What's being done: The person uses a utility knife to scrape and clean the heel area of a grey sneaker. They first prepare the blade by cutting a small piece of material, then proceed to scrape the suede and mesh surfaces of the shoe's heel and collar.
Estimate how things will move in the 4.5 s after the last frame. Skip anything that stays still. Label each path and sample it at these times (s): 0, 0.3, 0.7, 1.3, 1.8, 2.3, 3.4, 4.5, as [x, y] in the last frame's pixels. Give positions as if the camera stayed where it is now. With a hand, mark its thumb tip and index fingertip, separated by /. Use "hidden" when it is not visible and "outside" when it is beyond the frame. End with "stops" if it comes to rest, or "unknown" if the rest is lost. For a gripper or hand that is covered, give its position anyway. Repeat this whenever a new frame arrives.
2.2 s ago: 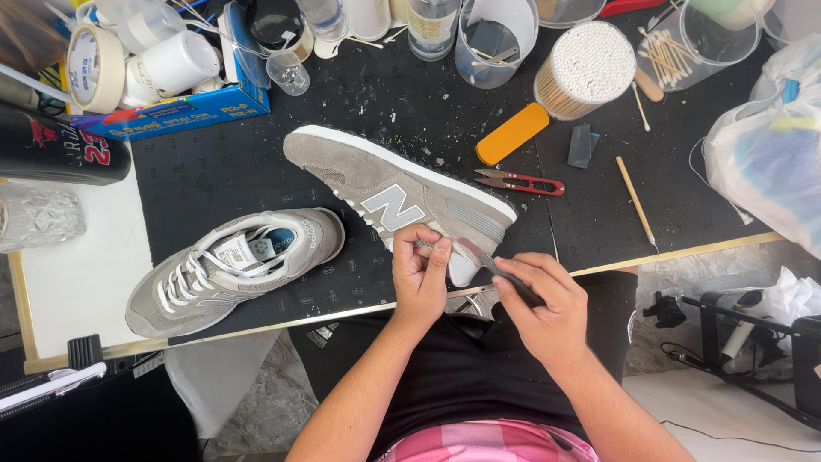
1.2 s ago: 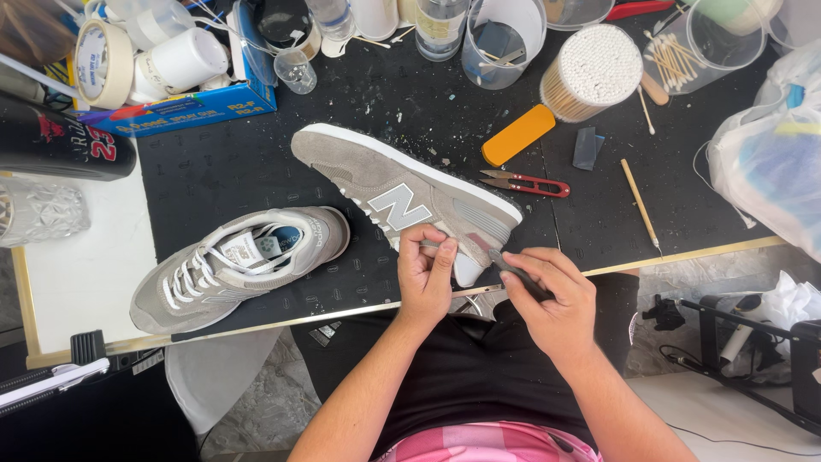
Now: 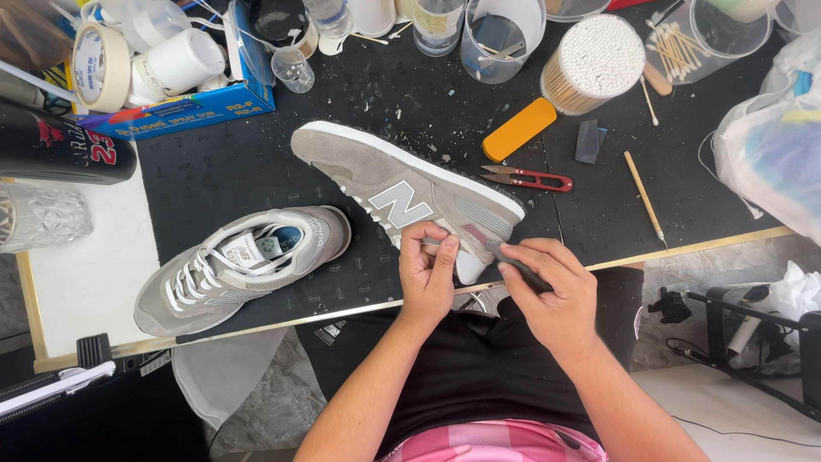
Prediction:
dark grey utility knife: [512, 262] [510, 262] [513, 262] [524, 266] [515, 271] [513, 277] [522, 259] [533, 246]
left hand: [452, 241]/[442, 237] [449, 240]/[443, 235] [442, 239]/[441, 233] [439, 240]/[441, 231] [423, 248]/[439, 224] [420, 252]/[439, 225] [445, 240]/[432, 226] [470, 237]/[446, 243]
right hand: [504, 269]/[506, 248] [505, 270]/[507, 249] [507, 268]/[509, 247] [519, 275]/[522, 254] [510, 275]/[512, 260] [507, 281]/[511, 268] [520, 272]/[528, 247] [523, 252]/[524, 224]

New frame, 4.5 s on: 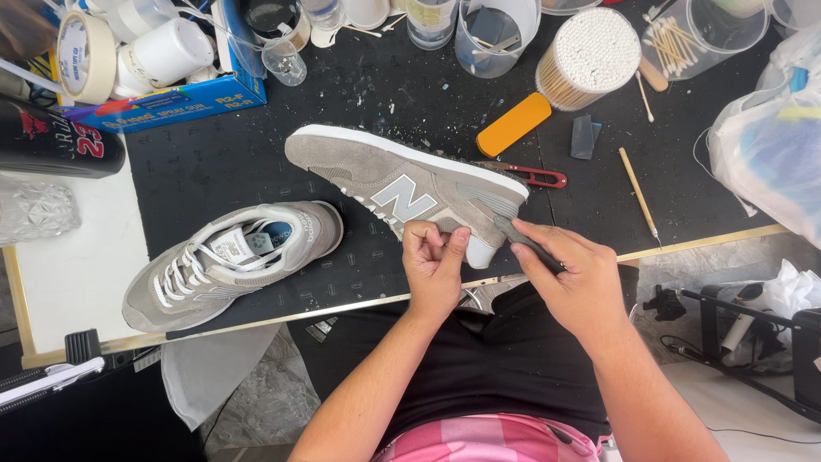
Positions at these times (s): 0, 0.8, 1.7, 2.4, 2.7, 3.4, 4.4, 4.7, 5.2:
grey suede sneaker: [409, 189] [410, 189] [409, 189] [409, 187] [408, 188] [408, 188] [398, 167] [396, 176] [395, 176]
left hand: [464, 235]/[439, 241] [462, 234]/[439, 242] [461, 234]/[440, 243] [459, 234]/[439, 242] [459, 234]/[439, 241] [458, 234]/[438, 242] [467, 237]/[439, 233] [464, 240]/[432, 246] [463, 237]/[426, 261]

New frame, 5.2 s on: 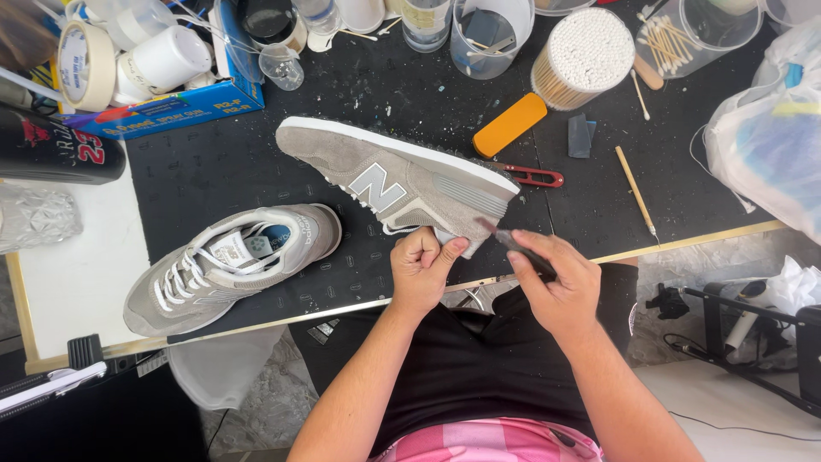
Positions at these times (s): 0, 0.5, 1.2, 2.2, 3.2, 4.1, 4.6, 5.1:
grey suede sneaker: [394, 180] [395, 180] [396, 180] [402, 171] [436, 149] [433, 157] stops
dark grey utility knife: [518, 248] [520, 240] [516, 244] [527, 238] [533, 244] [534, 243] [532, 247] [540, 255]
left hand: [462, 240]/[426, 264] [463, 240]/[423, 261] [462, 239]/[423, 259] [473, 242]/[438, 257] [499, 220]/[483, 231] stops
right hand: [512, 255]/[518, 233] [515, 246]/[521, 225] [511, 248]/[514, 229] [522, 251]/[530, 228] [532, 258]/[539, 243] [534, 257]/[538, 243] [532, 258]/[536, 247] [528, 260]/[546, 250]

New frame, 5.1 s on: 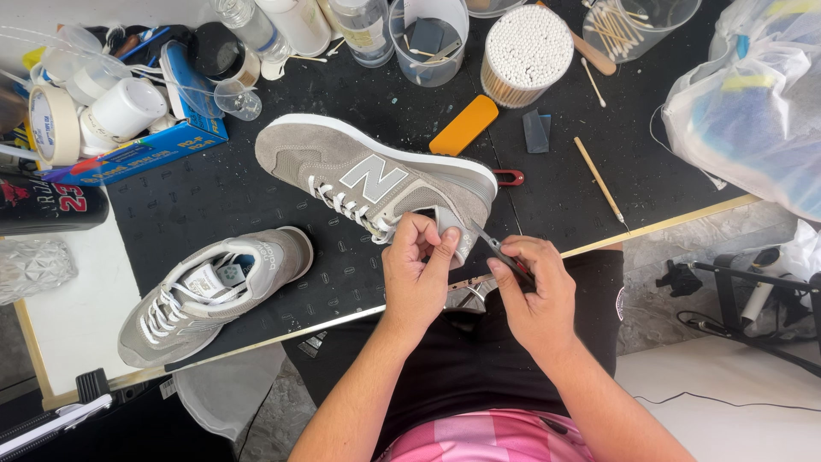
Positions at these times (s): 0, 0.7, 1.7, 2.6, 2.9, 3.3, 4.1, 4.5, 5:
dark grey utility knife: [503, 257] [499, 253] [498, 250] [500, 248] [500, 249] [503, 249] [503, 243] [504, 235] [505, 234]
left hand: [455, 229]/[436, 243] [459, 232]/[445, 239] stops
right hand: [492, 263]/[508, 251] [489, 258]/[499, 250] [489, 256]/[495, 246] [491, 253]/[497, 241] [493, 254]/[499, 243] [496, 255]/[501, 243] [496, 248]/[500, 237] [499, 239]/[503, 229] [499, 238]/[506, 228]

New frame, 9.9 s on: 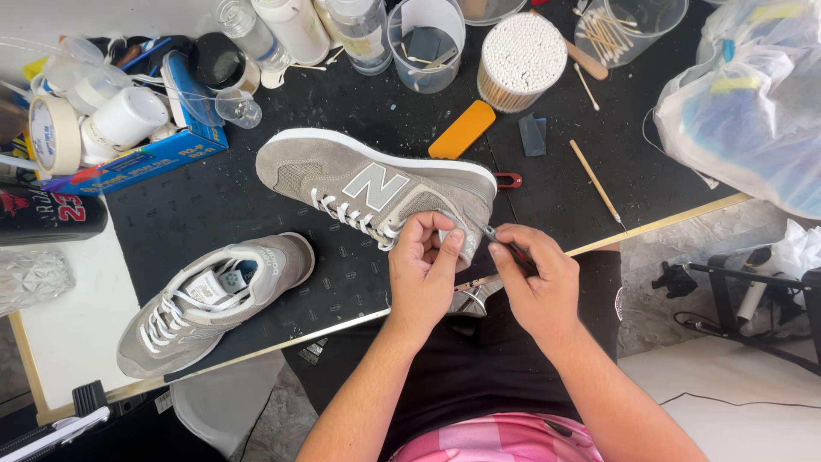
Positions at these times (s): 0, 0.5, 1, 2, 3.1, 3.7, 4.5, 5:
grey suede sneaker: [381, 186] [378, 185] [383, 188] [438, 199] [345, 269] [333, 273] [324, 277] [328, 280]
grey suede sneaker: [212, 302] [212, 302] [212, 302] [196, 231] [155, 278] stops
dark grey utility knife: [504, 244] [505, 235] [509, 224] [557, 202] [433, 200] [435, 211] [435, 239] [425, 242]
left hand: [459, 229]/[453, 224] [459, 231]/[453, 226] [462, 250]/[452, 229] [241, 211]/[132, 208] [367, 318]/[293, 240] [379, 278]/[329, 193] [390, 280]/[326, 200] [394, 280]/[328, 205]
right hand: [494, 246]/[500, 235] [495, 237]/[502, 226] [468, 233]/[501, 179] [505, 228]/[527, 171] [404, 227]/[399, 185] [405, 239]/[401, 203] [430, 249]/[430, 235] [439, 251]/[422, 235]

